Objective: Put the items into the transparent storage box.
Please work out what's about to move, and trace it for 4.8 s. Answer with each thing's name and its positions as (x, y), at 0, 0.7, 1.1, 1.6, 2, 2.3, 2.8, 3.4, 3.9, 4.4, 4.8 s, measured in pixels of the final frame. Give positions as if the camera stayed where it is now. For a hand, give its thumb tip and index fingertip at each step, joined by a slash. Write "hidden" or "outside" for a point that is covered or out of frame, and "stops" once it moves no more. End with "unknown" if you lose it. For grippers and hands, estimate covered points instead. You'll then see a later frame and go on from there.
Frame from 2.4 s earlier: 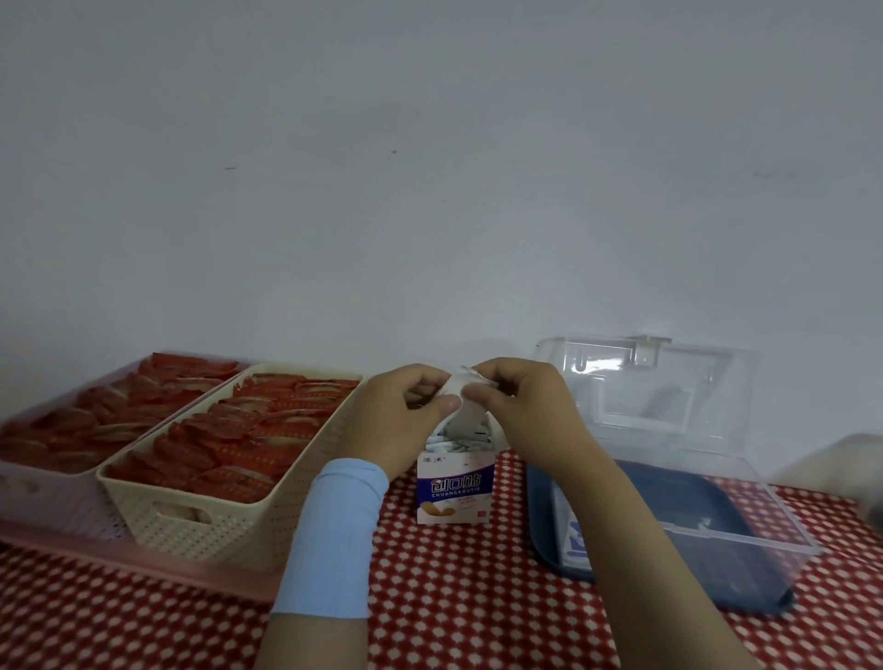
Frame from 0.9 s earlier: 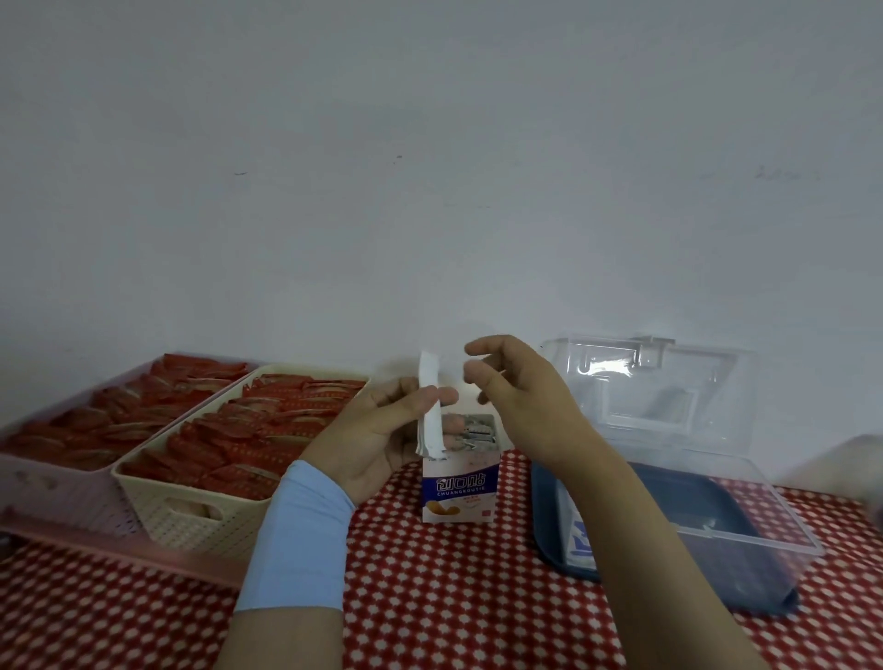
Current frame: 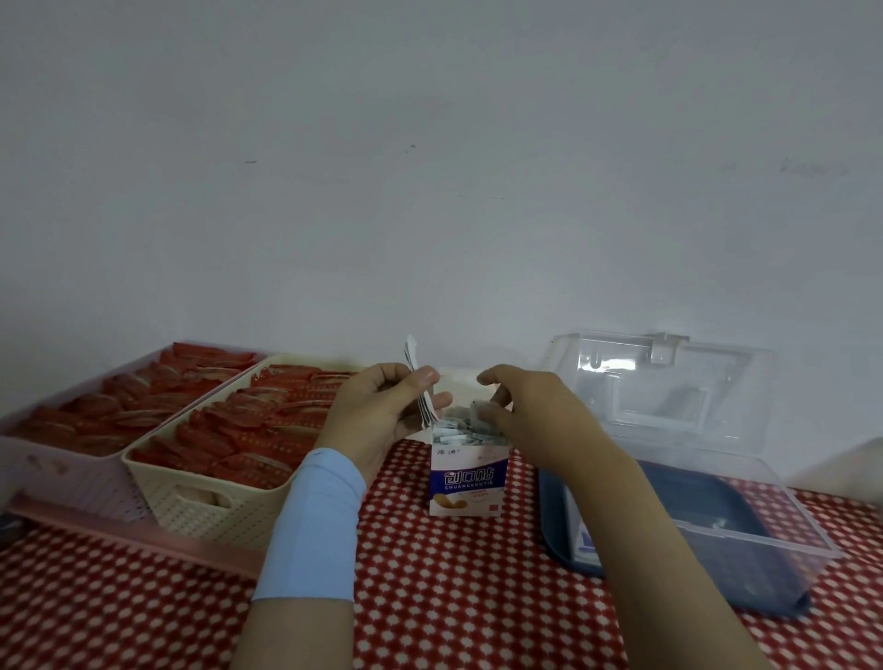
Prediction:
stack of wrapped bandages, pale blue print: (419, 383) (475, 407) (465, 397) (463, 396) (459, 409) (471, 431) (519, 412) (630, 421) (661, 523) (654, 539) (650, 537)
left hand: (432, 373)/(429, 382) (465, 385)/(489, 392) (462, 374)/(485, 376) (460, 373)/(485, 376) (458, 384)/(483, 379) (474, 407)/(508, 413) (521, 418)/(516, 407) (616, 434)/(603, 456) (595, 460)/(586, 490) (585, 462)/(573, 491) (584, 461)/(576, 489)
right hand: (481, 398)/(476, 385) (486, 363)/(476, 368) (454, 394)/(467, 353) (442, 464)/(475, 408) (468, 379)/(464, 339) (492, 394)/(478, 403) (537, 386)/(525, 387) (626, 408)/(629, 428) (660, 513)/(671, 515) (647, 515)/(664, 522) (665, 519)/(676, 532)

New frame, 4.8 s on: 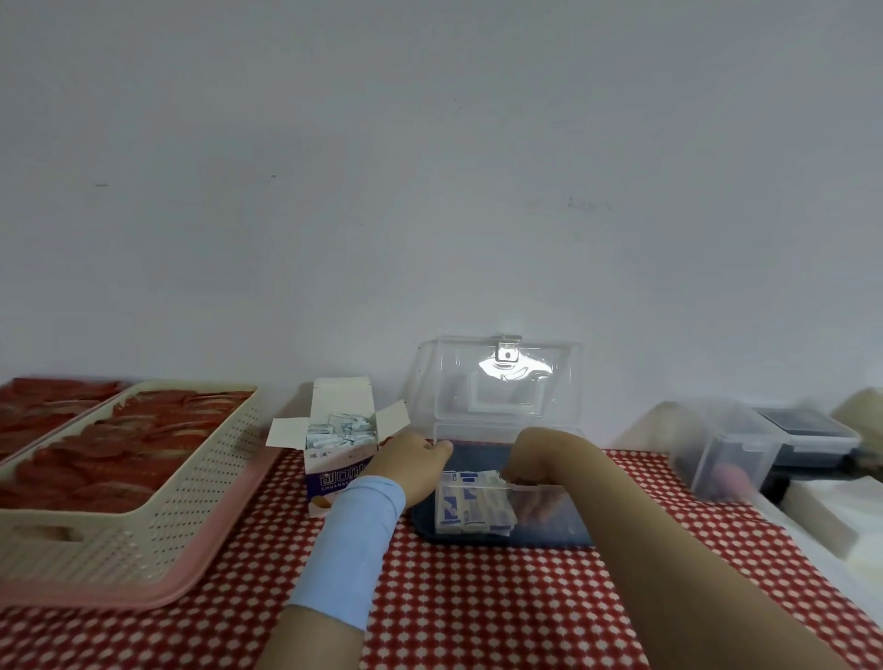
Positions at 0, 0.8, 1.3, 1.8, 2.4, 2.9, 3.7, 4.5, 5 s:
stack of wrapped bandages, white backs: hidden hidden hidden hidden hidden hidden (355, 421) (341, 406) (324, 409)
left hand: (441, 447)/(432, 471) (405, 421)/(411, 439) (441, 443)/(440, 460) (438, 440)/(438, 462) (400, 404)/(412, 419) (315, 417)/(327, 399) (344, 419)/(351, 410) (330, 390)/(359, 392) (322, 387)/(355, 388)
right hand: (509, 486)/(519, 495) (498, 469)/(505, 474) (496, 470)/(498, 473) (510, 478)/(513, 481) (508, 423)/(510, 435) (347, 426)/(340, 427) (362, 401)/(357, 399) (354, 377)/(335, 362) (340, 375)/(336, 329)

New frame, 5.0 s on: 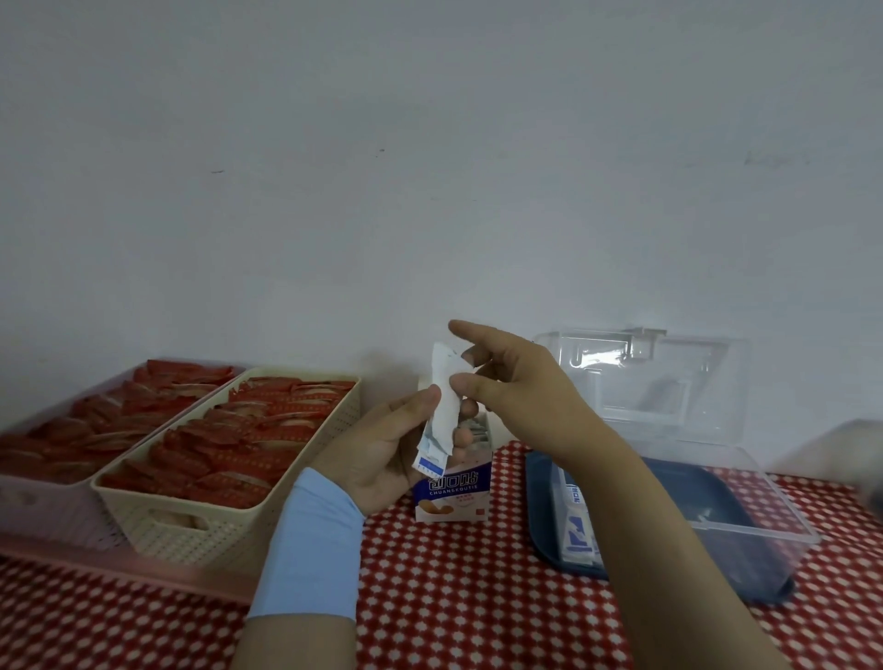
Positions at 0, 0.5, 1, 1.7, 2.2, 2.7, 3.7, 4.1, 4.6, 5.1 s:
stack of wrapped bandages, white backs: (441, 410) (437, 404) (438, 405) (478, 440) (566, 423) (634, 453) (601, 524) stops
left hand: (441, 387)/(475, 389) (436, 375)/(460, 380) (435, 369)/(461, 381) (481, 418)/(504, 428) (554, 411)/(580, 418) (555, 435)/(552, 466) (566, 474)/(568, 484) (566, 471)/(565, 481) (566, 470)/(566, 480) (562, 460)/(561, 475)
right hand: (457, 373)/(452, 319) (412, 465)/(437, 404) (420, 469)/(449, 422) (499, 403)/(485, 407) (583, 401)/(572, 407) (640, 416)/(644, 437) (588, 493)/(598, 471) (603, 474)/(615, 464) (636, 496)/(648, 491) (640, 492)/(647, 494)

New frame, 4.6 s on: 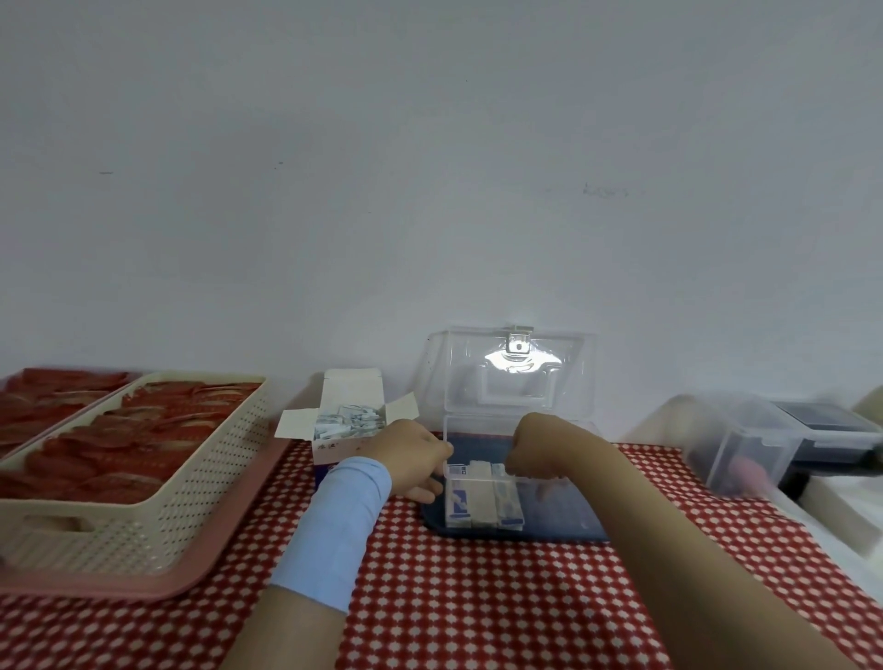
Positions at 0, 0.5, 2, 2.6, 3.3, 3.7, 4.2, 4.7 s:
stack of wrapped bandages, dark blue print: hidden hidden (334, 411) (344, 405) (334, 382) (331, 399) (322, 389) (328, 390)
left hand: (449, 448)/(450, 457) (445, 439)/(446, 453) (323, 405)/(331, 395) (334, 402)/(337, 407) (323, 355)/(338, 368) (333, 385)/(360, 383) (332, 373)/(357, 374) (334, 371)/(362, 377)
right hand: (510, 468)/(520, 463) (513, 464)/(520, 465) (347, 389)/(341, 400) (349, 380)/(350, 389) (361, 345)/(353, 359) (353, 366)/(339, 376) (310, 431)/(339, 386) (310, 457)/(347, 412)

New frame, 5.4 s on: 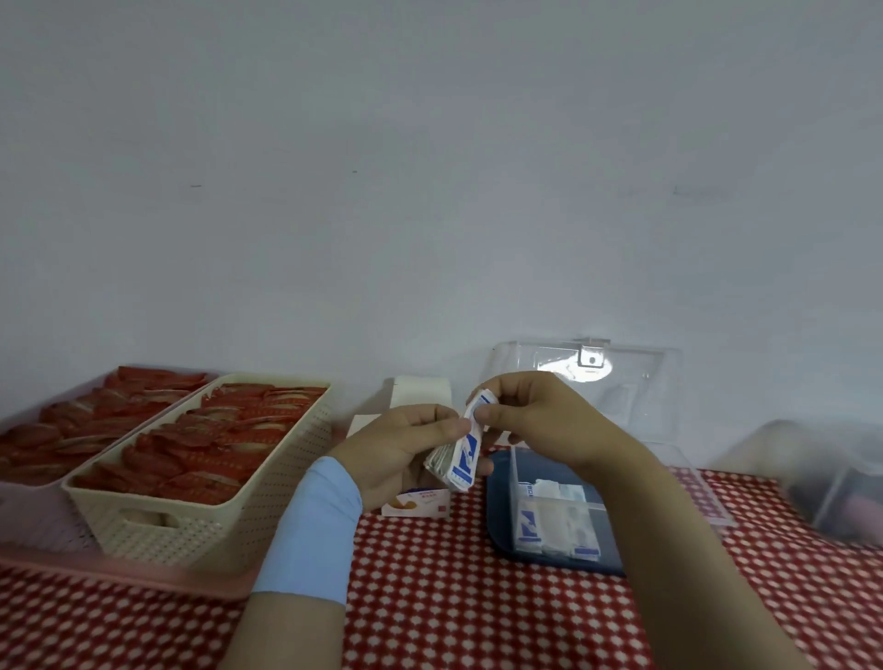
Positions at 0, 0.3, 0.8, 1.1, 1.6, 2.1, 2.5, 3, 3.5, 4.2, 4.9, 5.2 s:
stack of wrapped bandages, dark blue print: (464, 442) (517, 425) (576, 417) (599, 443) (610, 518) (608, 528) stops
stack of wrapped bandages, dark blue print: hidden hidden hidden hidden hidden hidden hidden hidden hidden (417, 422) (424, 391) (420, 385)
left hand: (471, 423)/(477, 434) (511, 437)/(506, 419) (561, 427)/(562, 418) (584, 452)/(576, 448) (597, 529)/(571, 528) (600, 526)/(569, 530) (601, 515)/(584, 508) (418, 401)/(433, 394) (396, 423)/(407, 408) (406, 411)/(410, 415) (419, 390)/(419, 387) (416, 374)/(435, 378)
right hand: (479, 407)/(473, 419) (531, 393)/(522, 402) (578, 400)/(574, 407) (603, 429)/(610, 445) (607, 495)/(617, 497) (614, 493)/(620, 487) (622, 460)/(626, 474) (481, 380)/(467, 381) (410, 422)/(412, 417) (428, 407)/(422, 406) (435, 375)/(429, 369) (436, 365)/(423, 363)

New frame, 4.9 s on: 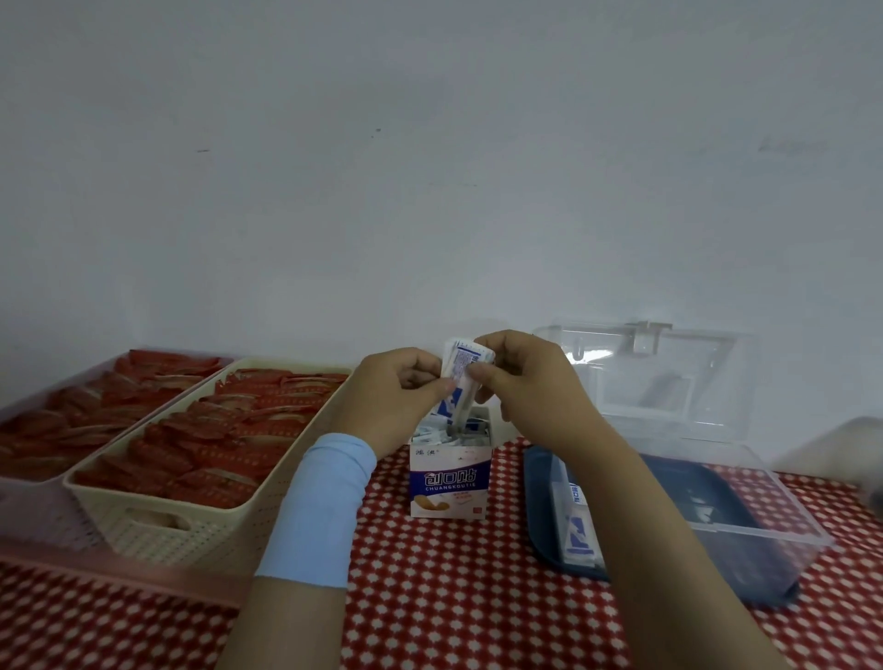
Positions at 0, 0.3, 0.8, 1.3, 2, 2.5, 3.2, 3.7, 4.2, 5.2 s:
stack of wrapped bandages, dark blue print: (459, 381) (457, 375) (442, 371) (445, 376) (456, 405) (479, 385) (624, 422) (727, 442) (730, 426) (699, 545)
left hand: (454, 380)/(454, 377) (454, 363)/(473, 367) (453, 355)/(476, 361) (452, 345)/(475, 366) (461, 393)/(484, 393) (484, 380)/(505, 381) (634, 417)/(652, 422) (723, 441)/(713, 442) (728, 433)/(728, 434) (668, 566)/(636, 554)
right hand: (472, 363)/(466, 356) (475, 352)/(459, 350) (436, 395)/(458, 370) (417, 440)/(454, 394) (481, 365)/(459, 357) (483, 379)/(489, 341) (642, 381)/(625, 342) (750, 384)/(746, 406) (746, 397)/(728, 408) (702, 514)/(697, 500)

